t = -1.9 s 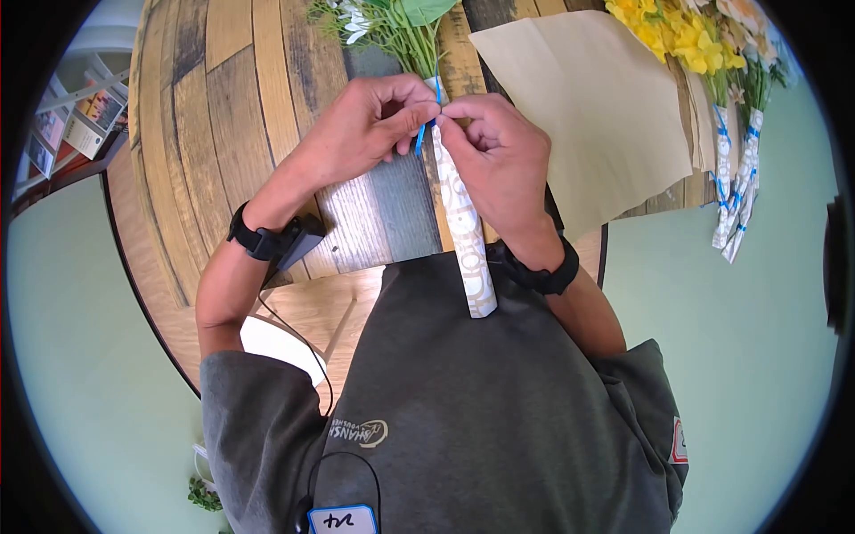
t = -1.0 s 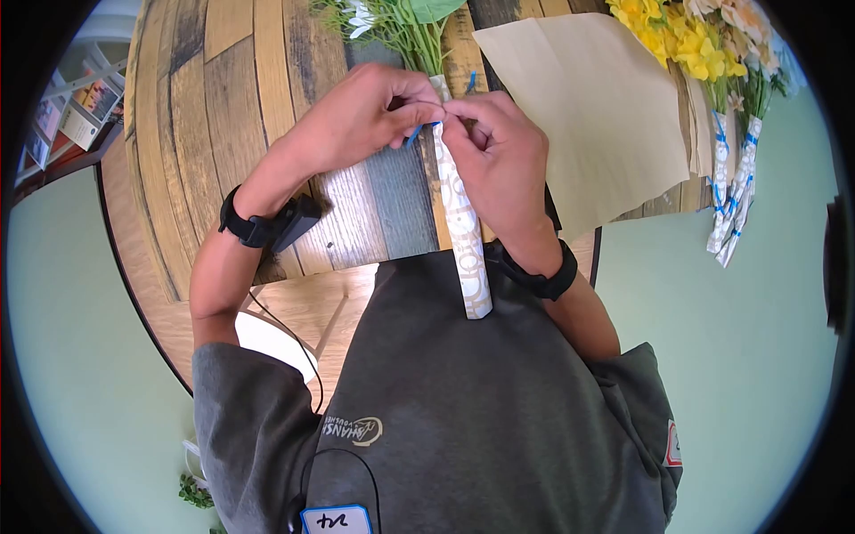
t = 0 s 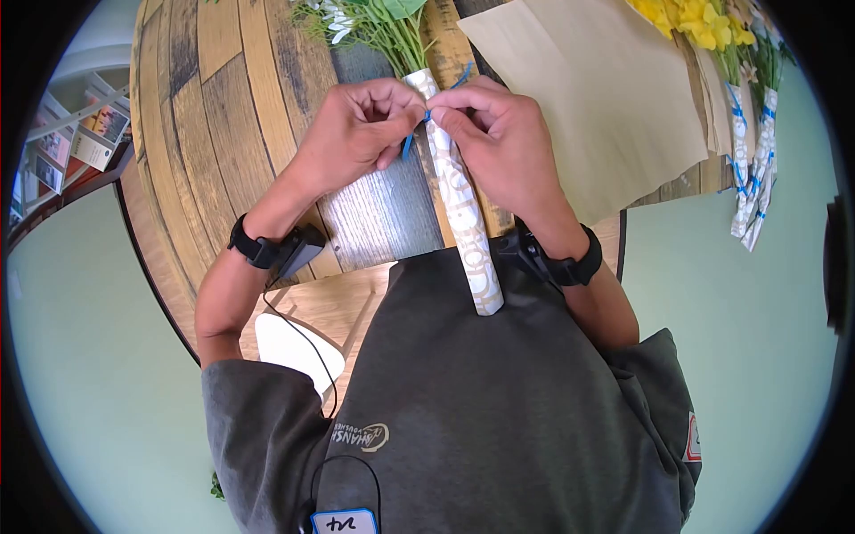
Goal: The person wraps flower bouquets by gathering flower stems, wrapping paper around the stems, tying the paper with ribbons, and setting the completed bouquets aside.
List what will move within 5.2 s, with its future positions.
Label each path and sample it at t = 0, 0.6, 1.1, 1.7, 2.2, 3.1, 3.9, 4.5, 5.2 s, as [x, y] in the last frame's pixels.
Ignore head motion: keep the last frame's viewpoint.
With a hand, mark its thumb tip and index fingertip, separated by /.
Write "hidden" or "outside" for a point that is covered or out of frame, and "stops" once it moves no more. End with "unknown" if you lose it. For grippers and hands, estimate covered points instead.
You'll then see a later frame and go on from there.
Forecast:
blue flower bouquet wrapped in patterned paper: [422, 85] [421, 84] [421, 84] [421, 84] [420, 85] [418, 85] [396, 59] [184, 30] [227, 87]
blue ribbon: [427, 116] [427, 112] [429, 114] [428, 110] [425, 111] [429, 113] [427, 103] [250, 43] [242, 111]
left hand: [420, 114]/[421, 122] [421, 114]/[422, 123] [419, 118]/[421, 120] [421, 113]/[424, 121] [418, 115]/[423, 122] [403, 112]/[400, 106] [421, 76]/[387, 90] [205, 9]/[221, 28] [289, 154]/[318, 146]
right hand: [440, 114]/[437, 107] [442, 116]/[441, 106] [440, 120]/[438, 112] [441, 120]/[444, 111] [436, 125]/[442, 121] [443, 133]/[467, 128] [425, 213]/[449, 179] [341, 207]/[383, 225] outside

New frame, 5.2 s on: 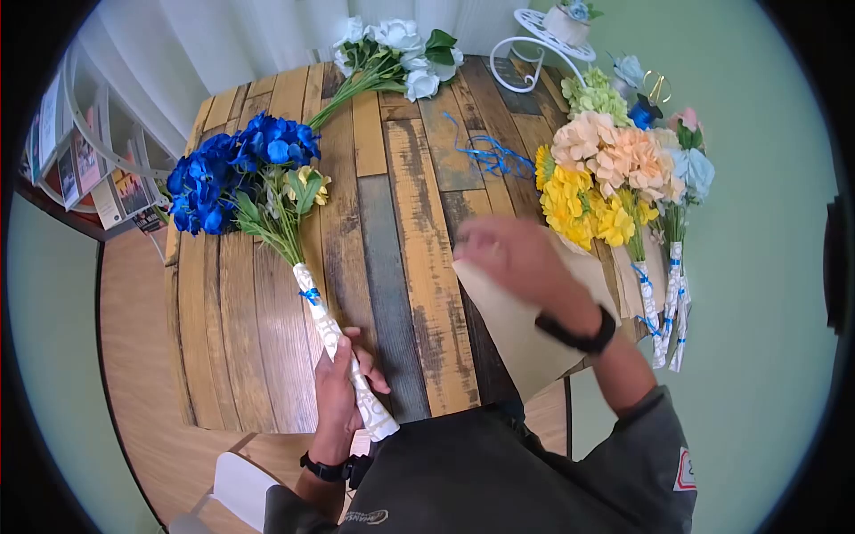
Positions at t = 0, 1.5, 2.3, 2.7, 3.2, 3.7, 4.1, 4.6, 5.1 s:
blue flower bouquet wrapped in patterned paper: [302, 271] [297, 270] [288, 281] [295, 284] [291, 299] [287, 307] [284, 313] [297, 299] [294, 310]
blue ribbon: [310, 295] [306, 292] [299, 296] [304, 297] [297, 312] [296, 319] [294, 325] [307, 313] [302, 321]
blue ribbon: hidden [606, 22] [381, 367] [385, 366] [397, 327] [352, 356] [358, 382] [360, 383] [339, 391]
left hand: [343, 339]/[359, 338] [369, 373]/[368, 367] [368, 365]/[378, 356] [373, 364]/[383, 363] [357, 397]/[370, 395] [358, 406]/[372, 389] [352, 408]/[359, 399] [371, 405]/[364, 389] [362, 407]/[372, 402]

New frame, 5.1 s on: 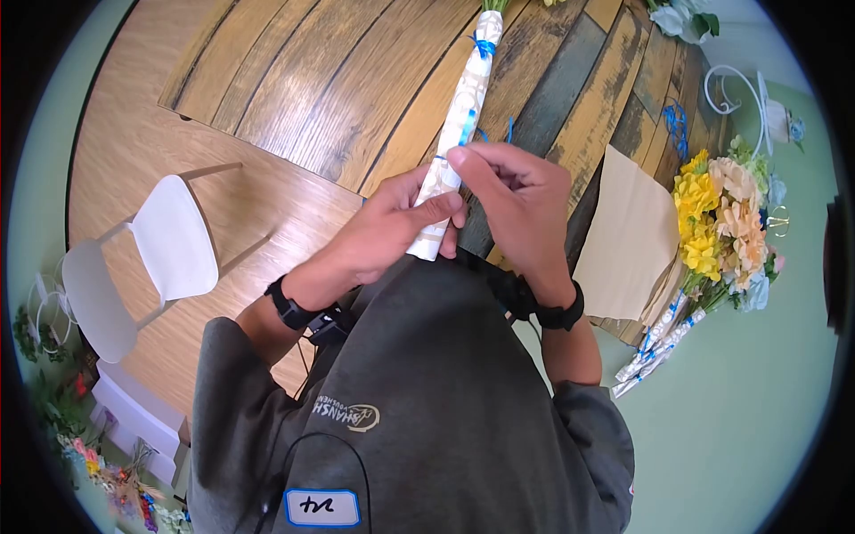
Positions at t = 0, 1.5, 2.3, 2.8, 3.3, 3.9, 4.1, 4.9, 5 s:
blue flower bouquet wrapped in patterned paper: [489, 29] [483, 27] [493, 36] [527, 63] [520, 63] [512, 3] outside [498, 6] [502, 9]
blue ribbon: [484, 47] [471, 44] [483, 56] [516, 81] [504, 69] [502, 22] [486, 12] [486, 23] [488, 27]
blue ribbon: [454, 154] [444, 171] [456, 181] [431, 179] [408, 177] [382, 138] [363, 129] [373, 138] [375, 143]
left hand: [459, 195]/[466, 198] [418, 156]/[436, 174] [438, 177]/[434, 184] [428, 205]/[426, 203] [439, 187]/[433, 212] [414, 147]/[414, 198] [394, 142]/[394, 196] [385, 140]/[383, 187] [386, 141]/[384, 187]
right hand: [462, 156]/[453, 160] [527, 198]/[521, 200] [526, 213]/[522, 220] [394, 167]/[404, 182] outside [398, 115]/[398, 31] [347, 124]/[319, 73] [413, 161]/[413, 185] [421, 173]/[419, 202]

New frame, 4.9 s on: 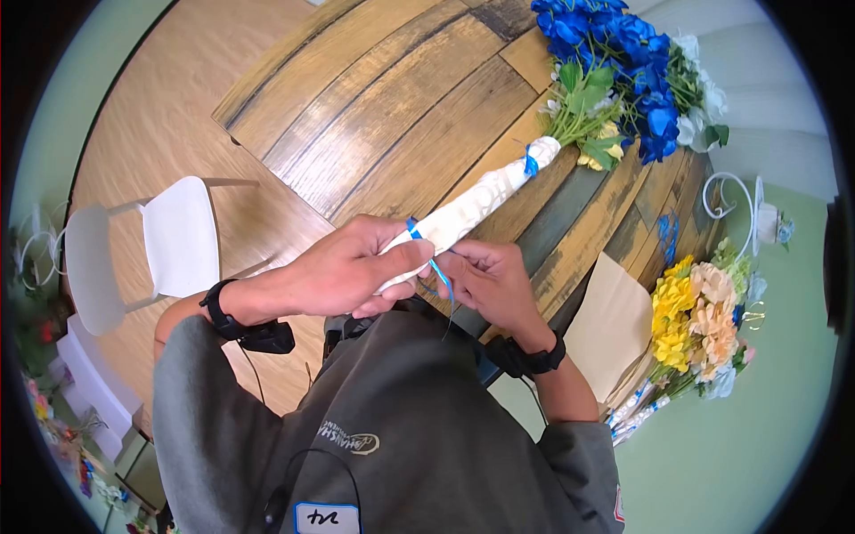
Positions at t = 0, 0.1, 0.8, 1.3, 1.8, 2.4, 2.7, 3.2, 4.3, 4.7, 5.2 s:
blue flower bouquet wrapped in patterned paper: [544, 151] [546, 152] [551, 173] [557, 194] [615, 205] [573, 184] [584, 191] [579, 189] [576, 220] [584, 202] [581, 211]
blue ribbon: [530, 164] [531, 166] [533, 186] [539, 205] [547, 202] [559, 197] [570, 203] [565, 201] [558, 226] [561, 225] [565, 224]
blue ribbon: [417, 234] [417, 238] [433, 256] [443, 266] [463, 275] [445, 250] [449, 253] [442, 246] [442, 271] [441, 277] [455, 276]
left hand: [432, 247]/[420, 281] [432, 247]/[420, 280] [440, 261]/[432, 273] [429, 276]/[435, 262] [441, 279]/[431, 275] [461, 265]/[444, 293] [467, 269]/[450, 301] [463, 262]/[444, 295] [446, 288]/[455, 272] [455, 288]/[439, 292] [468, 289]/[448, 314]
right hand: [442, 256]/[437, 275] [447, 268]/[439, 289] [468, 306]/[455, 314] [455, 296]/[446, 308] [458, 27]/[423, 75] [502, 257]/[497, 219] [433, 227]/[438, 166] [432, 246]/[428, 227] [484, 287]/[470, 303] [514, 71]/[475, 87] [488, 268]/[482, 229]

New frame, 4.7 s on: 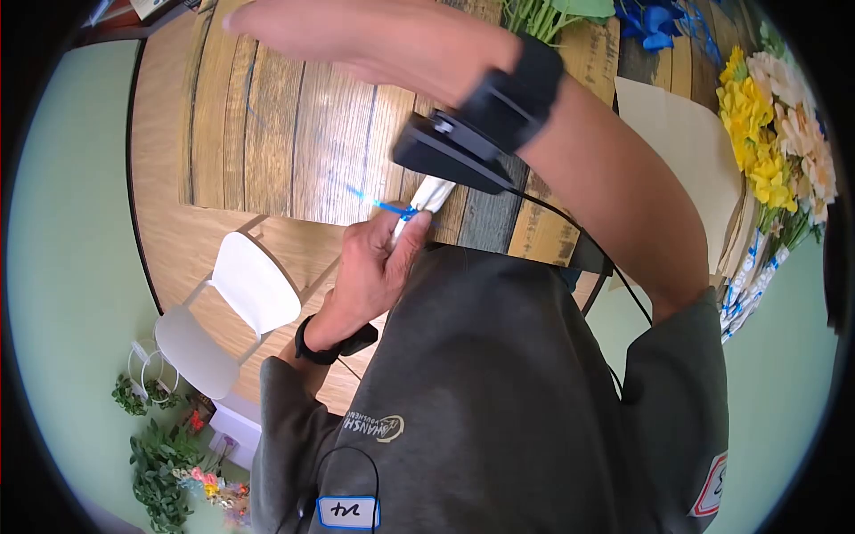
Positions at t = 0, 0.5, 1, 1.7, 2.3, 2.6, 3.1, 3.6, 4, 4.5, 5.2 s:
blue flower bouquet wrapped in patterned paper: [528, 27] [492, 38] [477, 50] [516, 59] [561, 42] [532, 74] [503, 77] [506, 63] [521, 61] [539, 64] [533, 67]
blue ribbon: [493, 73] [483, 69] [467, 82] [498, 84] [512, 95] [520, 101] [493, 106] [494, 91] [500, 85] [517, 90] [514, 96]
blue ribbon: [405, 212] [380, 216] [365, 230] [396, 212] [412, 221] [411, 225] [380, 237] [381, 217] [374, 210] [374, 222] [363, 232]
left hand: [423, 217]/[416, 227] [396, 224]/[397, 261] [376, 242]/[385, 275] [401, 227]/[394, 210] [431, 228]/[425, 238] [428, 235]/[419, 271] [398, 251]/[402, 272] [390, 227]/[391, 256] [388, 216]/[399, 243] [390, 228]/[407, 259] [380, 240]/[399, 276]
right hand: [223, 17]/[237, 49] [422, 182]/[403, 139] [356, 229]/[323, 217] [440, 254]/[437, 261] [404, 56]/[374, 78] [488, 189]/[470, 156] [345, 225]/[317, 203] [432, 217]/[428, 215] [454, 226]/[453, 215] [434, 201]/[407, 140] [353, 219]/[324, 210]

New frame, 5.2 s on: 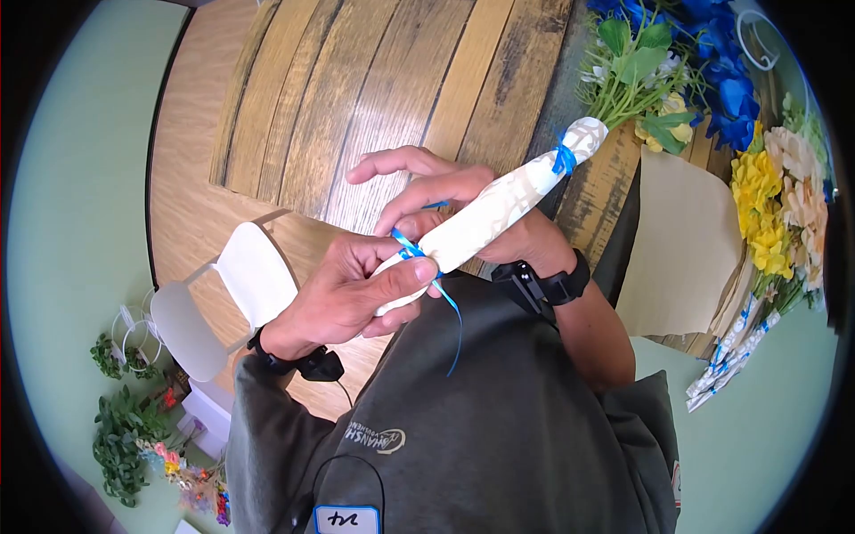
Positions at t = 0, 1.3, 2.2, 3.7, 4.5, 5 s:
blue flower bouquet wrapped in patterned paper: [584, 135] [599, 147] [589, 166] [582, 131] [605, 159] [606, 162]
blue ribbon: [564, 158] hidden [571, 189] [561, 150] [589, 178] [592, 181]
blue ribbon: [412, 251] [457, 252] [442, 275] [486, 262] [547, 287] [555, 259]
left hand: [429, 261]/[435, 296] [468, 266]/[466, 264] [455, 292]/[450, 308] [474, 247]/[481, 268] [522, 283]/[534, 270] [513, 285]/[533, 272]
right hand: [405, 237]/[378, 223] [539, 166]/[491, 169] [431, 262]/[418, 238] [508, 285]/[509, 274] [576, 273]/[559, 267] [586, 272]/[561, 267]

